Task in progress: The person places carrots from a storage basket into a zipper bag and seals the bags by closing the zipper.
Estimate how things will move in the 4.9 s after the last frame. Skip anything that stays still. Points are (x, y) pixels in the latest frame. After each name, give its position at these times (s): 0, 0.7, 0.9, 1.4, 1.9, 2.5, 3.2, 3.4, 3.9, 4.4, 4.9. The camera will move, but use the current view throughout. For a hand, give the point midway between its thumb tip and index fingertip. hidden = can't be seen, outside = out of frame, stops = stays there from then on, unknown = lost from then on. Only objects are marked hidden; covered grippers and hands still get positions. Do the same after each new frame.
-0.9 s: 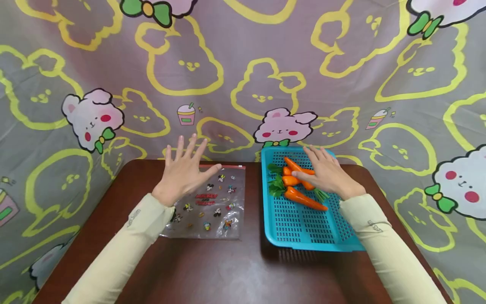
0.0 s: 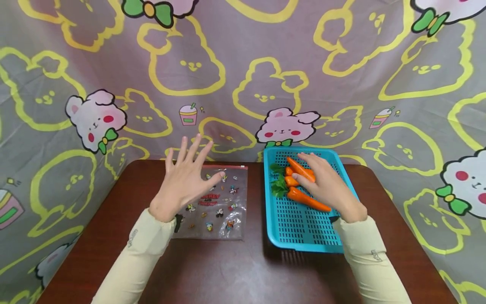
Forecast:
left hand: (218, 158) (231, 201) (230, 205) (219, 204) (203, 204) (193, 207) (183, 208) (177, 209) (177, 210) (178, 212) (179, 213)
right hand: (295, 167) (285, 197) (282, 203) (264, 208) (261, 216) stops

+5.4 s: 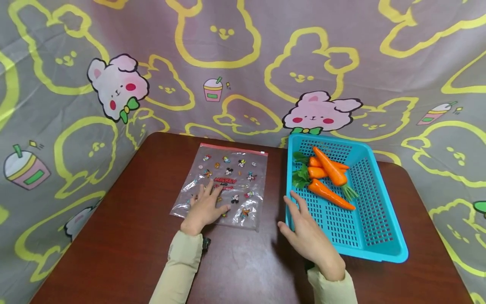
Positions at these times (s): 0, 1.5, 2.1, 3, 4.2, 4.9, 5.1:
clear cartoon-print zipper bag with red zip: (224, 183) (225, 198) (226, 200) (226, 200) (227, 201) (230, 206) (230, 213)
left hand: (225, 196) (229, 219) (227, 221) (195, 193) stops

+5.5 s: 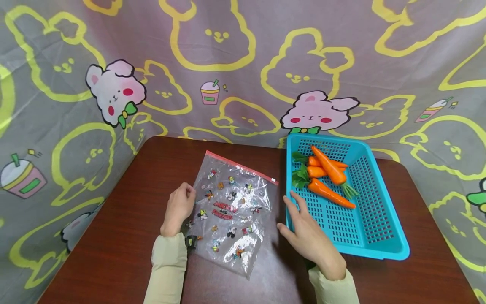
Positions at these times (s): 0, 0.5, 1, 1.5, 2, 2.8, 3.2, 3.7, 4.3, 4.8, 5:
clear cartoon-print zipper bag with red zip: (224, 211) (213, 208) (207, 209) (209, 213) (212, 212) (233, 203) (239, 203) (240, 202) stops
left hand: (192, 192) (185, 179) (180, 176) (186, 175) (191, 174) (246, 190) (256, 198) (259, 198) (261, 202) stops
right hand: (281, 211) (280, 207) (275, 203) (259, 213) (257, 225) (256, 208) (255, 201) (254, 198) (259, 191) stops

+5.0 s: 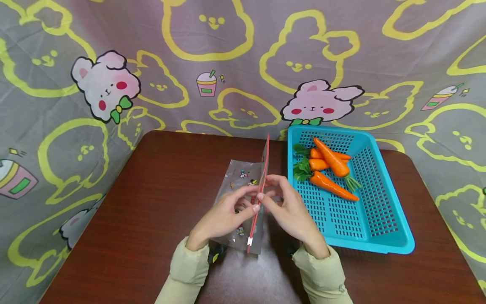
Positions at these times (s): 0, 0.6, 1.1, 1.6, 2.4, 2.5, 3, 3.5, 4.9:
clear cartoon-print zipper bag with red zip: (243, 198) (245, 200) (248, 200) (248, 204) (250, 207) (250, 208) (247, 215) (244, 215) (247, 206)
left hand: (261, 199) (255, 191) (252, 194) (247, 205) (234, 212) (233, 212) (242, 209) (239, 194) (237, 186)
right hand: (261, 188) (262, 189) (268, 191) (273, 201) (288, 202) (290, 202) (293, 201) (280, 204) (281, 205)

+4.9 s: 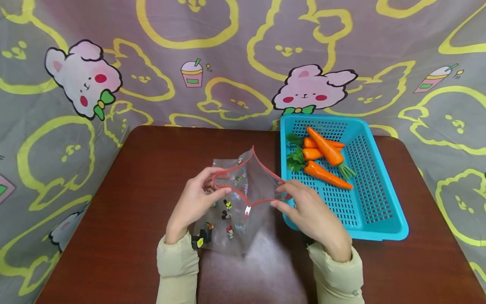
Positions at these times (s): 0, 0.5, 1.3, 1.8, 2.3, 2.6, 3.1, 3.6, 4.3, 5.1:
orange carrot with broad green leaves: (325, 176) (325, 176) (325, 176) (325, 176) (325, 176) (325, 177) (319, 174) stops
left hand: (229, 182) (232, 182) (239, 184) (241, 184) (242, 185) (241, 184) (241, 183) (242, 182) (240, 190) (242, 188)
right hand: (274, 200) (278, 197) (321, 191) (330, 159) (315, 160) (311, 165) (310, 165) (310, 171) (308, 171) (307, 166)

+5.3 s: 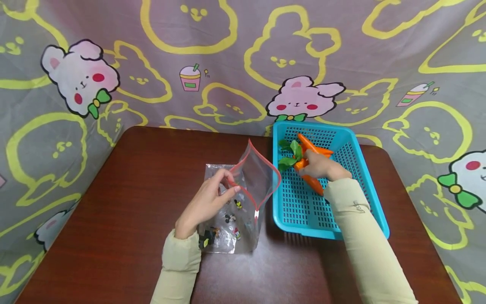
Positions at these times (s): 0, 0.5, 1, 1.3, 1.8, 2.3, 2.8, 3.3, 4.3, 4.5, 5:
orange carrot with broad green leaves: (309, 177) (308, 172) (304, 166) (303, 163) (304, 156) (307, 150) (309, 147) (308, 146) (287, 157) (282, 164) (274, 176)
left hand: (235, 188) (236, 186) (239, 186) (240, 184) (242, 185) (244, 188) (244, 188) stops
right hand: (300, 168) (302, 160) (302, 153) (302, 149) (306, 141) (312, 134) (318, 129) (319, 127) (297, 139) (292, 144) (278, 158)

